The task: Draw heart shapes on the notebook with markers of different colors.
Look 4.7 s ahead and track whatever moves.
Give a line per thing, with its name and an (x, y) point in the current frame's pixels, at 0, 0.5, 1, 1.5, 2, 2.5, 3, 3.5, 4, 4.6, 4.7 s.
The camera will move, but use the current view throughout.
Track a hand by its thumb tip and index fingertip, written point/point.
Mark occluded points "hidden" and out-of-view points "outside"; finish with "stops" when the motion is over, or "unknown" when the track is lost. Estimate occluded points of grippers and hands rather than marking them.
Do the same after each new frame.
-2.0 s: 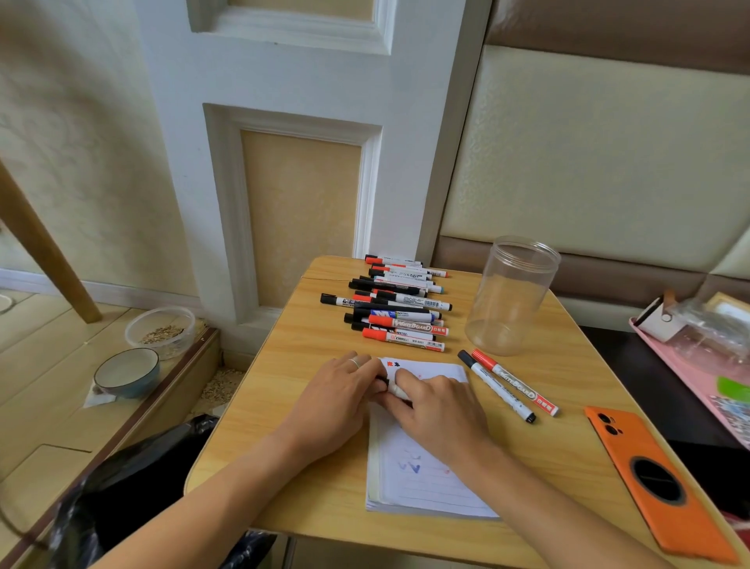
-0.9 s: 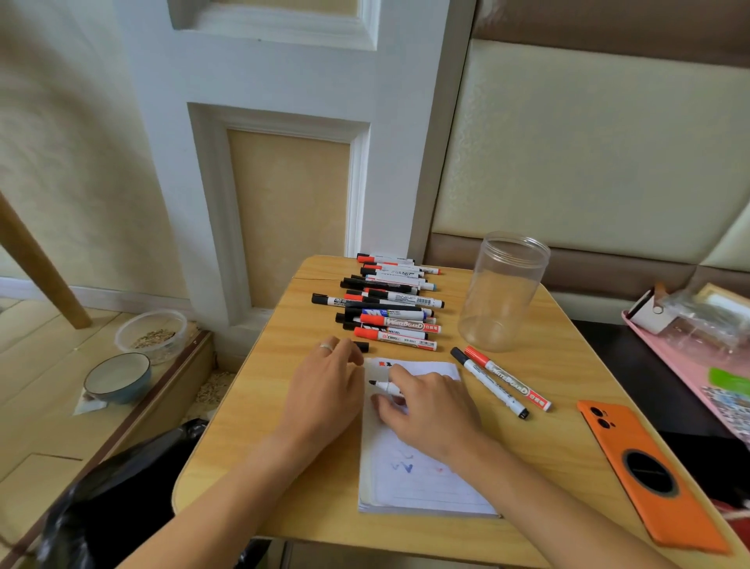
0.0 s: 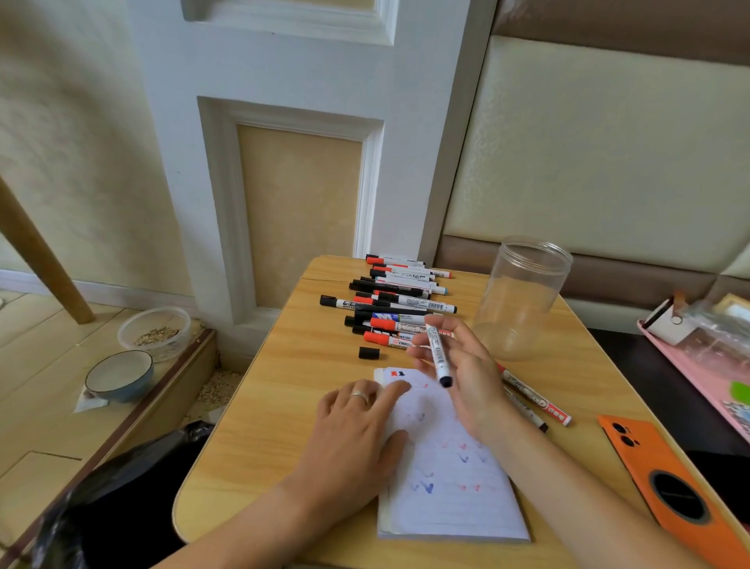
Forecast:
white marker with black ends: (438, 354) (451, 347) stops
left hand: (404, 423)/(408, 380) (412, 445)/(409, 385) (410, 443)/(406, 390) (408, 443)/(406, 389) (408, 443)/(407, 388) (408, 442)/(406, 387) (408, 443)/(406, 388) (408, 441)/(406, 387) (361, 362)/(375, 335) (372, 363)/(381, 356) (376, 365)/(383, 357)
right hand: (437, 352)/(423, 324) (422, 332)/(413, 338) (417, 348)/(426, 358) (418, 357)/(427, 362) (418, 354)/(426, 362) (418, 358)/(427, 364) (417, 358)/(425, 364) (413, 358)/(422, 364) (420, 354)/(427, 363) (412, 347)/(424, 360) (412, 344)/(423, 360)

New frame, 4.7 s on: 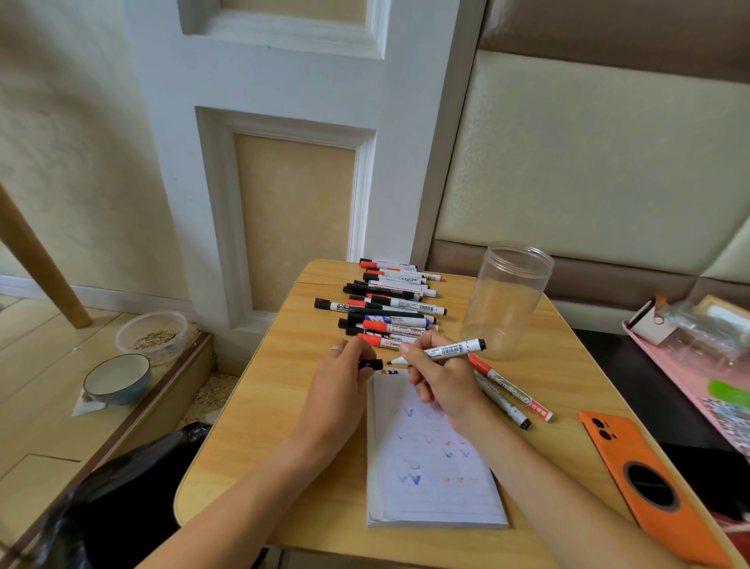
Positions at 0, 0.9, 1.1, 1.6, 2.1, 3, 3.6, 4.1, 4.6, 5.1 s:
white marker with black ends: (439, 352) (404, 357) (395, 365) (389, 367) (392, 361) (493, 390) (512, 398) stops
black marker cap: (370, 364) (362, 367) (357, 371) (351, 372) (356, 362) (471, 368) hidden hidden hidden (471, 365)
red whiteboard marker: (388, 343) (388, 343) (388, 343) (388, 343) (388, 343) (388, 343) (388, 343) (391, 343) (399, 344) (400, 392)
red marker cap: (369, 339) (369, 339) (369, 339) (369, 339) (369, 339) (369, 339) (369, 339) (368, 340) (372, 335) (378, 387)
left hand: (368, 364)/(375, 357) (382, 363)/(378, 359) (398, 376)/(392, 350) (387, 369)/(386, 366) (399, 383)/(359, 336) (394, 408)/(367, 366) (388, 405)/(382, 375) (406, 426)/(388, 390) (401, 431)/(384, 395) (395, 418)/(363, 356)
right hand: (402, 344)/(413, 360) (415, 337)/(414, 346) (403, 343)/(402, 358) (392, 352)/(394, 369) (399, 347)/(399, 361) (487, 404)/(493, 396) (422, 386)/(423, 388) (410, 345)/(409, 344) (413, 354)/(414, 349) (400, 394)/(396, 386)

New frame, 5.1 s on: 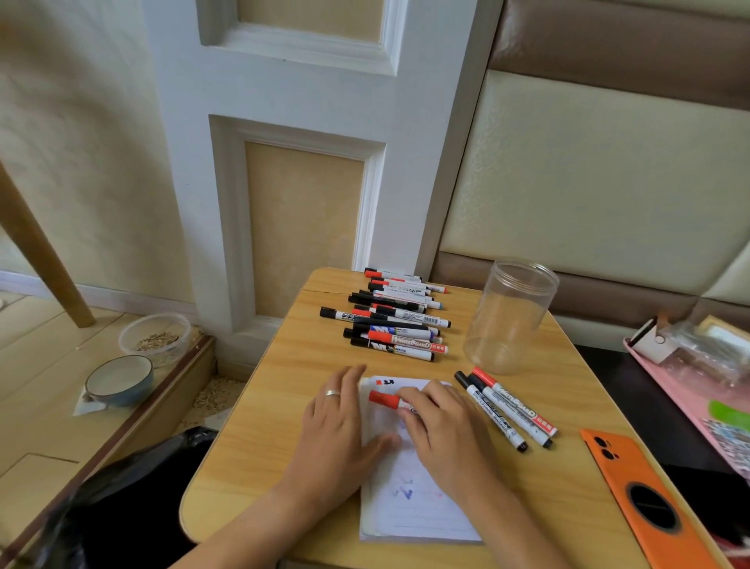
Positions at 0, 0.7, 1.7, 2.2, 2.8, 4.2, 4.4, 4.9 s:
red whiteboard marker: (404, 405) (387, 419) (398, 419) (401, 417) (436, 377) (431, 371) stops
red marker cap: (383, 399) (376, 418) (362, 357) (372, 354) stops
left hand: (400, 430)/(368, 367) (379, 403)/(371, 427) (373, 359)/(372, 351) (361, 380)/(362, 363) (389, 432)/(397, 394) (400, 454)/(398, 390) stops
right hand: (405, 407)/(401, 398) (384, 419)/(386, 420) (379, 416)/(405, 425) (383, 421)/(403, 425) (446, 362)/(429, 347) (401, 375)/(410, 380) stops

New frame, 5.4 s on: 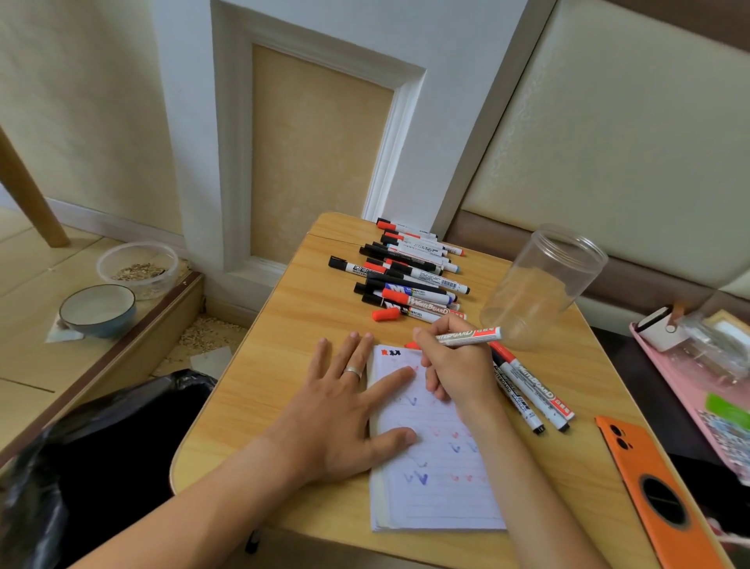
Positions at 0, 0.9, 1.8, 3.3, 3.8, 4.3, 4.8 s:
red whiteboard marker: (457, 339) (453, 341) (457, 341) (461, 334) (460, 335) (421, 329) (412, 333)
red marker cap: (386, 314) (386, 314) (386, 314) (383, 320) (396, 327) (378, 327) (376, 333)
left hand: (414, 429)/(414, 361) (415, 430)/(414, 360) (413, 428)/(411, 360) (382, 318)/(385, 310) (396, 327)/(401, 318) (398, 332)/(398, 321) (411, 339)/(409, 323)
right hand: (416, 327)/(428, 342) (414, 333)/(425, 347) (419, 336)/(427, 346) (431, 322)/(433, 330) (428, 322)/(430, 329) (441, 310)/(442, 323) (417, 327)/(424, 332)

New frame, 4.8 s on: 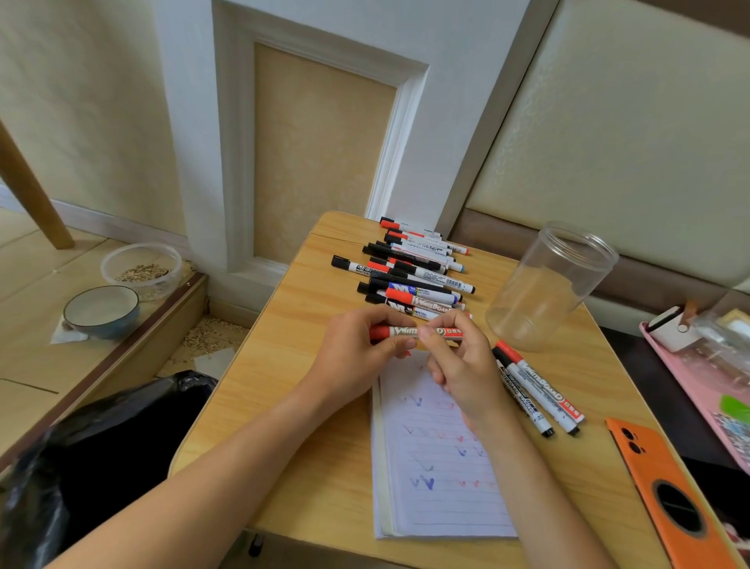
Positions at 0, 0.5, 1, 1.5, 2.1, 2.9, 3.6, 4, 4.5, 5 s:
red whiteboard marker: (416, 333) (416, 340) (440, 320) (452, 335) (527, 420) hidden hidden (537, 431) stops
red marker cap: (380, 333) (376, 336) (400, 301) (406, 301) (488, 368) hidden hidden hidden (491, 365) (491, 365)
red whiteboard marker: (425, 304) (425, 304) (425, 304) (425, 304) (425, 304) (423, 302) (422, 309) (442, 364) (417, 378) (417, 381)
red marker cap: (398, 296) (398, 296) (398, 296) (398, 296) (398, 296) (399, 297) (400, 303) (417, 354) (404, 374) (403, 373)
left hand: (415, 339)/(413, 323) (410, 340)/(406, 334) (417, 378)/(376, 314) (437, 436)/(423, 390) (435, 447)/(422, 396) (437, 438)/(421, 385) (436, 439)/(421, 384) (423, 402)/(401, 380) (399, 371)/(410, 368) (398, 366)/(413, 366)
right hand: (421, 326)/(428, 332) (418, 327)/(428, 346) (448, 311)/(445, 326) (451, 322)/(461, 327) (517, 414)/(519, 404) (436, 312)/(438, 300) (427, 318)/(428, 308) (441, 375)/(443, 367) (417, 379)/(418, 377) (407, 381)/(412, 369)

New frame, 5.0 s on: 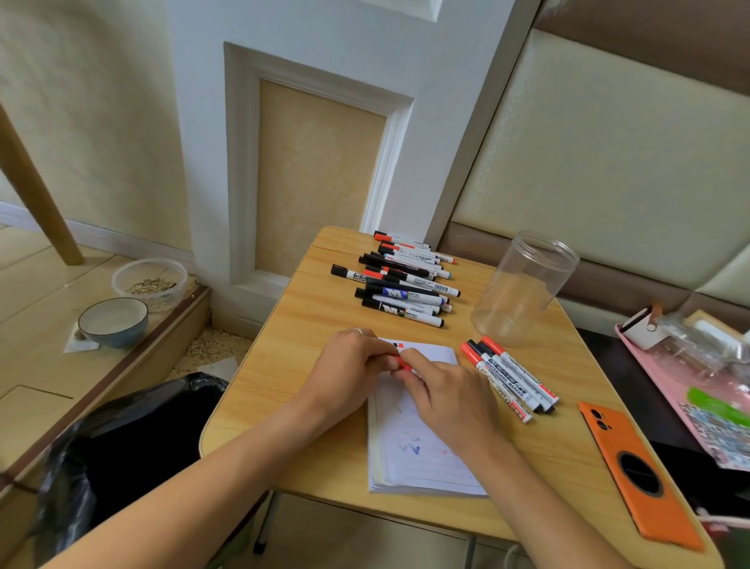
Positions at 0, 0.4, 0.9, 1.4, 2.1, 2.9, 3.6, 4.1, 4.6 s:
red whiteboard marker: (409, 367) (411, 371) (413, 370) (419, 354) (450, 314) (447, 331) (443, 331) stops
red marker cap: (396, 361) (348, 328) (379, 324) (378, 331) stops
left hand: (392, 356)/(405, 356) (356, 330)/(364, 323) (383, 320)/(380, 310) (407, 392)/(384, 354) (409, 402)/(403, 369) (417, 414)/(408, 355) (415, 412)/(402, 349) stops
right hand: (400, 367)/(404, 358) (393, 370)/(414, 377) (395, 370)/(413, 376) (423, 356)/(424, 360) (429, 305)/(426, 320) (419, 337)/(427, 340) stops

